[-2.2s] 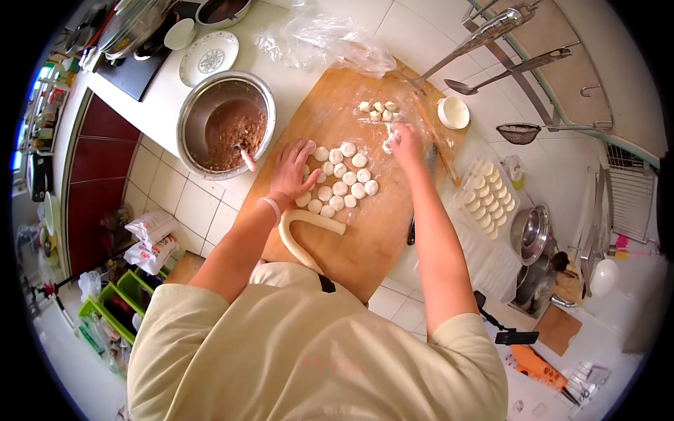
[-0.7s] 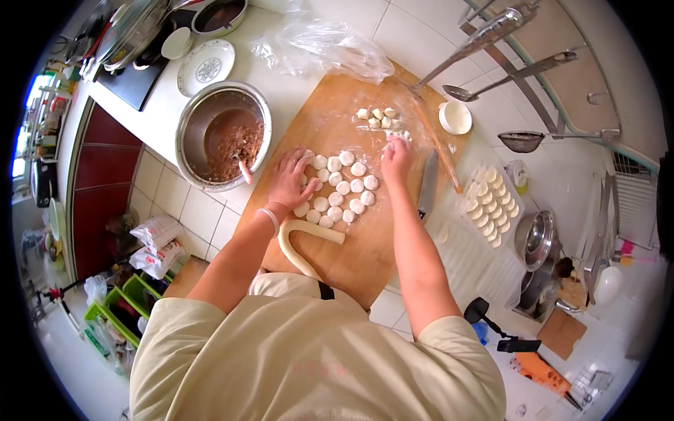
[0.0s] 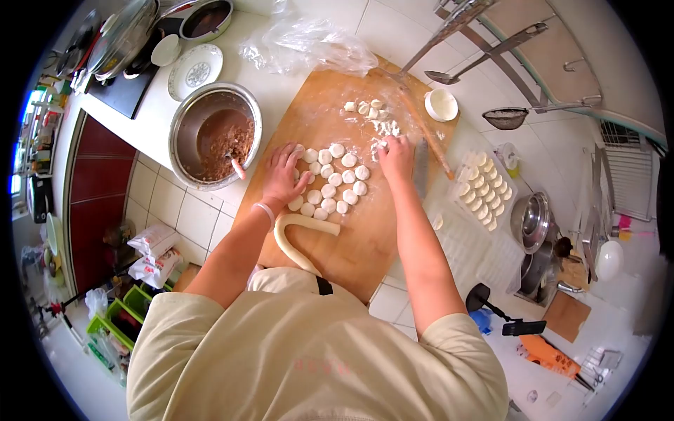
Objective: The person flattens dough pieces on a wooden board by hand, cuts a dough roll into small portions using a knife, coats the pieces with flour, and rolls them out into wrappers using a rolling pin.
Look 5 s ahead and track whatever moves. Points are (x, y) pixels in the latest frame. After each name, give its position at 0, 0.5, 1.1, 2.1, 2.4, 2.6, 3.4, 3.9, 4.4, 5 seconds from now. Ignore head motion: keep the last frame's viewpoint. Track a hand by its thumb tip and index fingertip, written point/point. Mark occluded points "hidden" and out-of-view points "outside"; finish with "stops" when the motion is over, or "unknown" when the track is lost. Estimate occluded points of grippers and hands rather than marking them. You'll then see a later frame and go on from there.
small dough piece: (382, 144) (390, 170) hidden (359, 166) (359, 166) (359, 166) (359, 166) hidden hidden hidden
small dough piece: hidden hidden hidden (384, 174) (391, 184) (390, 185) (362, 186) hidden hidden hidden
small dough piece: hidden hidden hidden hidden hidden hidden hidden (389, 115) (387, 175) hidden
right hand: (385, 149)/(388, 140) (385, 174)/(395, 166) (377, 163)/(395, 148) (380, 176)/(383, 166) (389, 189)/(395, 180) (387, 191)/(393, 182) (362, 177)/(380, 160) (386, 120)/(389, 109) (390, 178)/(394, 172) (365, 166)/(389, 145)

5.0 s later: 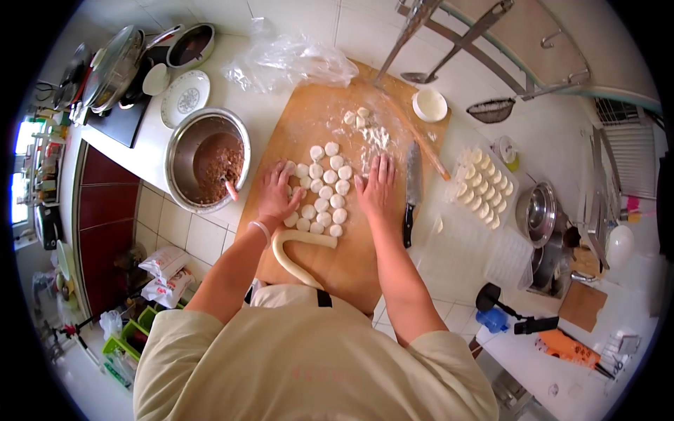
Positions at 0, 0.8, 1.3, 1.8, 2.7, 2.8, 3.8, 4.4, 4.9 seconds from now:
small dough piece: hidden (368, 129) (383, 190) (374, 189) (357, 187) (357, 187) hidden hidden hidden
small dough piece: hidden (350, 118) (350, 118) (350, 118) (383, 178) (384, 183) hidden hidden hidden
left hand: (301, 190)/(291, 166) (300, 189)/(289, 165) (302, 189)/(291, 167) (301, 190)/(292, 166) (301, 190)/(292, 167) (301, 190)/(291, 167) (342, 202)/(350, 168) (358, 215)/(377, 195) (360, 185)/(367, 160)
right hand: (357, 176)/(377, 153) (367, 143)/(367, 136) (384, 194)/(391, 187) (369, 182)/(388, 162) (377, 184)/(382, 173) (380, 188)/(387, 175) (346, 199)/(354, 171) (400, 198)/(412, 179) (408, 145)/(413, 129)

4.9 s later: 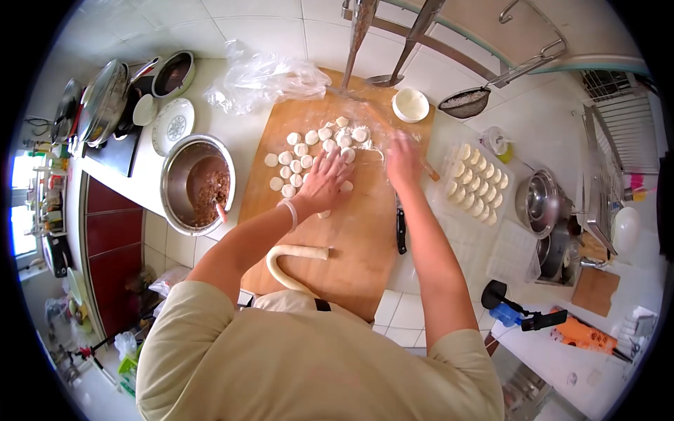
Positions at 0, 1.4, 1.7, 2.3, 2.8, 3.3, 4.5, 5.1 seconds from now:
black-handled kitchen knife: (399, 203) (399, 203) (399, 203) (399, 203) (405, 178) stops
wooden rolling pin: (406, 142) (406, 142) (406, 142) (406, 142) (406, 142) (398, 135) (371, 283) (376, 266)
long dough roll: (271, 257) (271, 257) (271, 257) (271, 257) (271, 257) (271, 257) (271, 257) (277, 273)
left hand: (345, 195)/(349, 170) (298, 221)/(297, 189) (312, 240)/(322, 222) (306, 229)/(309, 201) (343, 236)/(348, 200) (374, 205)/(390, 180) (373, 223)/(385, 200) (322, 253)/(325, 232)
right hand: (389, 149)/(394, 132) (335, 161)/(336, 139) (342, 208)/(335, 190) (344, 230)/(344, 224) (402, 201)/(408, 186) (407, 148)/(411, 137) (376, 295)/(382, 284) (365, 265)/(369, 252)

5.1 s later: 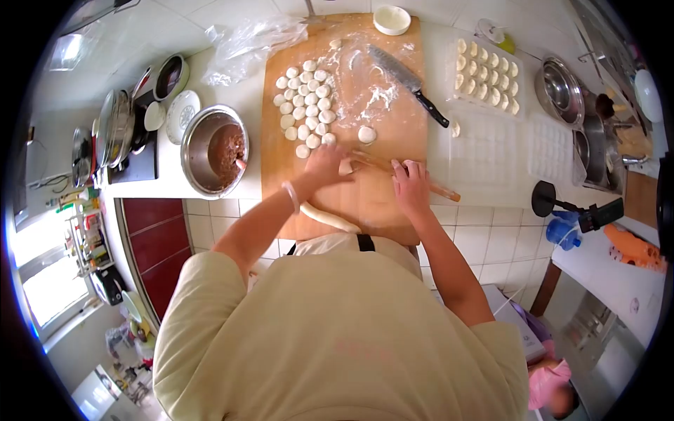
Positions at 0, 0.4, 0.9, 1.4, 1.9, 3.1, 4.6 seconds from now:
black-handled kitchen knife: (410, 84) (410, 84) (410, 84) (410, 84) (410, 84) (410, 84) (389, 156)
wooden rolling pin: (405, 176) (401, 174) (404, 171) (397, 178) (400, 116) (405, 108) (405, 108)
long dough roll: (304, 206) (292, 207) (302, 210) (302, 210) (285, 206) (311, 193) (335, 180)
flattened dough disc: (366, 135) (366, 135) (371, 147) (343, 87) stops
left hand: (347, 176)/(345, 155) (304, 179)/(306, 163) (366, 143)/(371, 137) (357, 141)/(359, 132) (306, 199)/(282, 189) (293, 214)/(302, 194) (370, 153)/(367, 146)
right hand: (394, 178)/(393, 163) (387, 175)/(384, 161) (379, 164)/(386, 144) (376, 183)/(384, 160) (381, 113)/(381, 104) (398, 115)/(391, 105) (402, 176)/(405, 175)

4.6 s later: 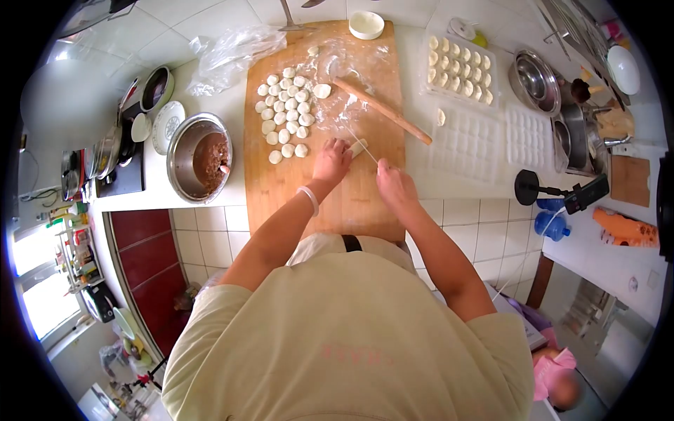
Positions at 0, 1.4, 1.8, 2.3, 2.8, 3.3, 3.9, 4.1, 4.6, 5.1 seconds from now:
black-handled kitchen knife: (369, 154) (363, 160) (355, 157) (354, 169) (354, 165) (349, 166) (357, 168) (357, 169) (357, 157) (342, 159)
long dough roll: (316, 177) (302, 196) (300, 198) (301, 200) (295, 202) (295, 202) (303, 193) (304, 193) (297, 193) (293, 195)
left hand: (350, 152)/(346, 145) (344, 166)/(340, 158) (345, 166)/(339, 159) (345, 177)/(344, 172) (336, 173)/(332, 165) (333, 178)/(327, 167) (342, 170)/(341, 167) (344, 172)/(342, 170) (335, 167)/(331, 159) (333, 170)/(325, 162)
right hand: (382, 172)/(385, 171) (369, 175)/(374, 174) (363, 176)/(370, 174) (365, 188)/(370, 186) (361, 184)/(367, 180) (361, 184)/(364, 181) (365, 185)/(371, 182) (365, 187)/(371, 185) (360, 175)/(366, 173) (351, 177)/(356, 174)

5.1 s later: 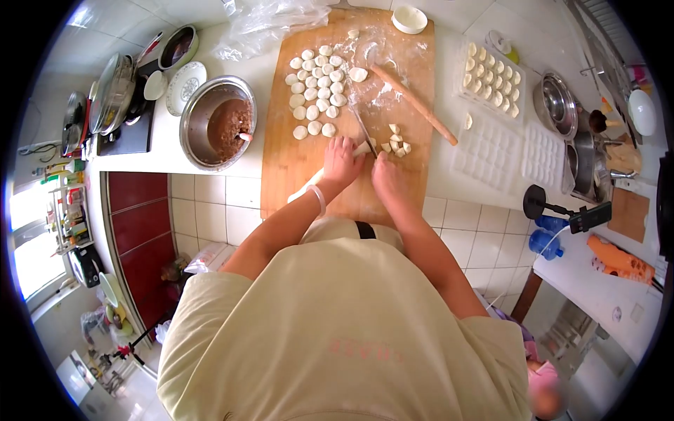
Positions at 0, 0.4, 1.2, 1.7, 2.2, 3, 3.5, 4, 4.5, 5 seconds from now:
black-handled kitchen knife: (370, 145) (370, 160) (386, 153) (384, 165) (376, 157) (373, 168) (369, 165) (361, 166) (366, 180) (382, 170)
long dough roll: (322, 173) (324, 178) (328, 170) (333, 173) (330, 172) (332, 180) (328, 173) (326, 176) (330, 187) (330, 171)
left hand: (359, 154)/(353, 145) (359, 167)/(360, 164) (366, 156)/(364, 148) (367, 165)/(368, 161) (355, 159)/(353, 149) (353, 174)/(351, 165) (342, 167)/(336, 160) (343, 170)/(337, 163) (346, 181)/(342, 171) (345, 165)/(338, 155)
right hand: (376, 164)/(381, 162) (377, 181)/(384, 180) (390, 172)/(396, 172) (390, 179)/(396, 178) (385, 177)/(390, 175) (385, 188)/(391, 188) (378, 183)/(383, 183) (372, 184)/(378, 184) (378, 198)/(384, 197) (388, 188)/(393, 186)

